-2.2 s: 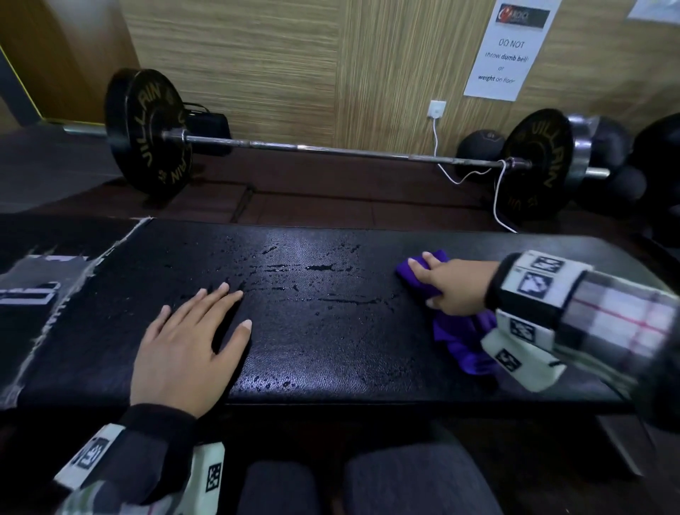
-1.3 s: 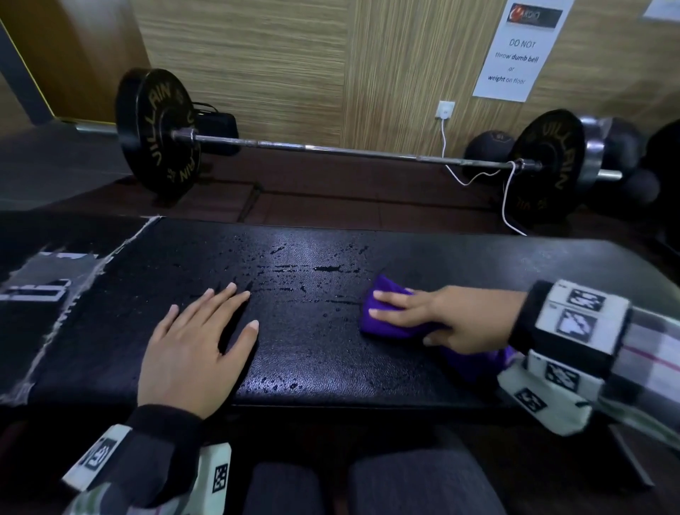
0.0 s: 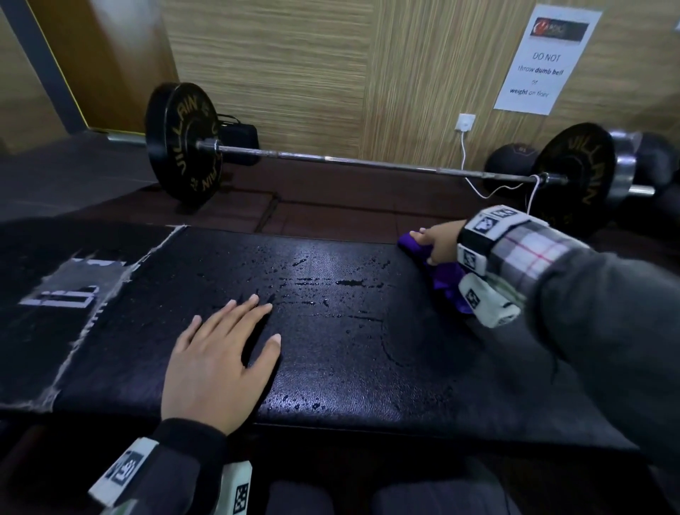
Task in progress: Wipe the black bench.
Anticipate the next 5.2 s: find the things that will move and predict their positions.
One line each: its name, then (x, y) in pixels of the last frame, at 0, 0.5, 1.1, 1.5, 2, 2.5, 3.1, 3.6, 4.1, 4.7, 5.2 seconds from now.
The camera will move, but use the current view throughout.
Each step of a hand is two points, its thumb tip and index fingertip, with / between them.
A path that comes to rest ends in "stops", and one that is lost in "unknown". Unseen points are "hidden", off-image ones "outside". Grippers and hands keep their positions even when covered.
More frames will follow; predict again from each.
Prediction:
purple cloth: (443, 274) (451, 284) (448, 285) (425, 275) (447, 274) (424, 288) (419, 284) (411, 278) (434, 282) (443, 285) (436, 336)
right hand: (428, 259)/(409, 225) (442, 281)/(407, 247) (448, 293)/(411, 253) (416, 273)/(382, 238) (440, 268)/(412, 232) (432, 295)/(378, 280) (424, 293)/(370, 273) (411, 279)/(362, 255) (438, 283)/(386, 259) (452, 294)/(395, 269) (459, 330)/(387, 332)

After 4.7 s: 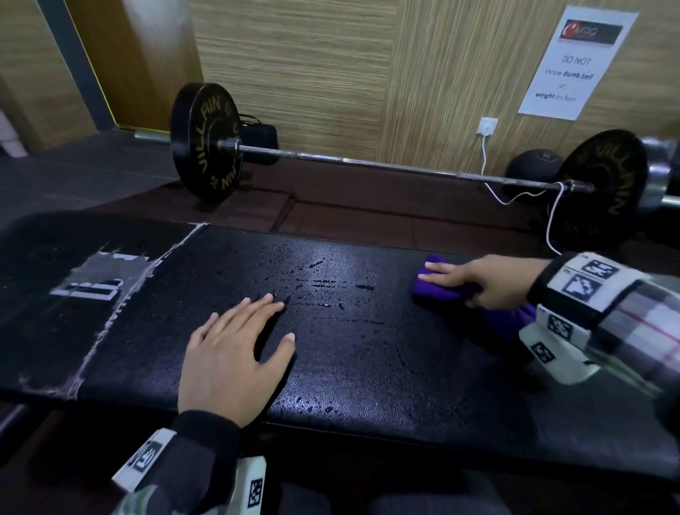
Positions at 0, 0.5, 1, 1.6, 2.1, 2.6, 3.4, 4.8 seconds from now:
purple cloth: (462, 294) (454, 346) (425, 337) (428, 331) (468, 356) (454, 408) (453, 369) (340, 410)
left hand: (290, 338)/(286, 309) (290, 338)/(285, 311) (290, 338)/(287, 310) (290, 338)/(285, 311) (290, 339)/(284, 309) (289, 339)/(284, 309) (289, 339)/(283, 309) (217, 339)/(217, 306)
right hand: (471, 303)/(413, 275) (478, 342)/(404, 339) (449, 333)/(372, 326) (445, 334)/(376, 319) (496, 354)/(420, 344) (471, 454)/(428, 404) (441, 397)/(428, 353) (347, 462)/(305, 410)

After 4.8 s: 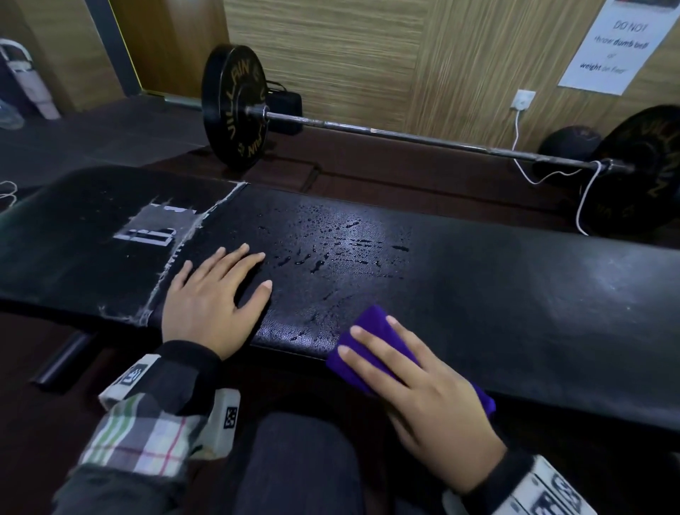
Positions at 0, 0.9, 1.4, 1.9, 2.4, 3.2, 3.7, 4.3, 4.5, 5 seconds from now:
purple cloth: (380, 350) (405, 331) (385, 334) (456, 361) (404, 316) (424, 330) (398, 305) (432, 299) (408, 272) (454, 266)
left hand: (267, 284)/(263, 256) (267, 285)/(261, 257) (267, 284)/(262, 258) (266, 283)/(261, 258) (266, 282)/(261, 258) (266, 282)/(261, 257) (266, 283)/(261, 258) (267, 282)/(261, 257) (267, 280)/(254, 246) (270, 280)/(255, 251)
right hand: (385, 395)/(349, 348) (403, 363)/(381, 321) (386, 378)/(361, 330) (438, 323)/(427, 279) (375, 296)/(345, 256) (400, 320)/(354, 293) (376, 293)/(339, 258) (413, 289)/(372, 260) (389, 265)/(352, 238) (430, 249)/(400, 218)

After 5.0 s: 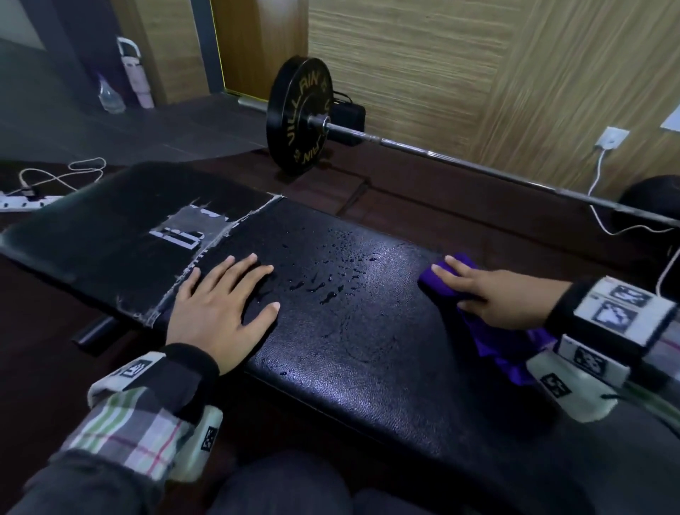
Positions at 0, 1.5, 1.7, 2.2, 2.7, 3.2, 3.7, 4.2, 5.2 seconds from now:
purple cloth: (480, 327) (424, 305) (415, 285) (407, 298) (382, 289) (387, 268) (426, 280) (416, 309) (383, 307)
left hand: (277, 305)/(272, 270) (221, 265)/(226, 233) stops
right hand: (456, 302)/(429, 261) (413, 271)/(430, 242) (400, 249)/(414, 225) (388, 287)/(374, 238) (364, 276)/(339, 235) (369, 254)/(349, 219) (406, 269)/(386, 229) (413, 311)/(363, 273) (370, 308)/(334, 264)

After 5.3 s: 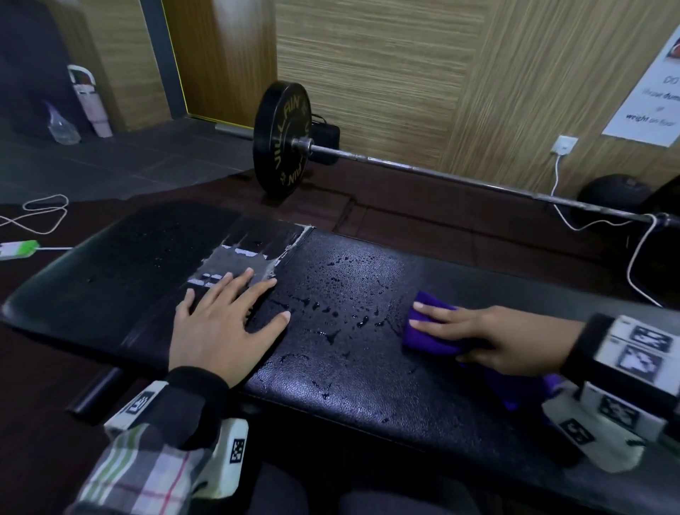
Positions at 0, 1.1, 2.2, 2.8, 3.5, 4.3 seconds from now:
purple cloth: (462, 346) (469, 358) (430, 416) (398, 411) (352, 358) (324, 380)
left hand: (287, 314)/(277, 278) (286, 314)/(276, 279) (286, 314)/(274, 278) (286, 314)/(276, 278) (230, 313)/(227, 279) (229, 313)/(226, 280)
right hand: (459, 353)/(408, 322) (448, 376)/(451, 347) (439, 462)/(415, 407) (406, 458)/(380, 404) (337, 387)/(333, 345) (327, 429)/(299, 373)

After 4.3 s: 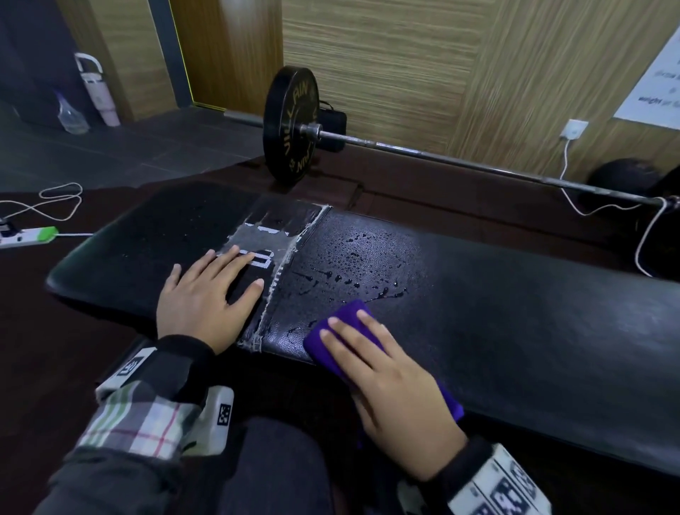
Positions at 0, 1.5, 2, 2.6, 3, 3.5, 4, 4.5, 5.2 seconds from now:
purple cloth: (351, 342) (368, 330) (397, 332) (421, 322) (410, 291) (386, 297) (419, 307) (426, 257) (428, 256)
right hand: (356, 384)/(327, 336) (374, 342)/(330, 310) (406, 356)/(359, 316) (423, 341)/(385, 296) (408, 295)/(376, 259) (388, 308)/(355, 268) (403, 316)/(382, 273) (414, 246)/(400, 216) (417, 245)/(402, 213)

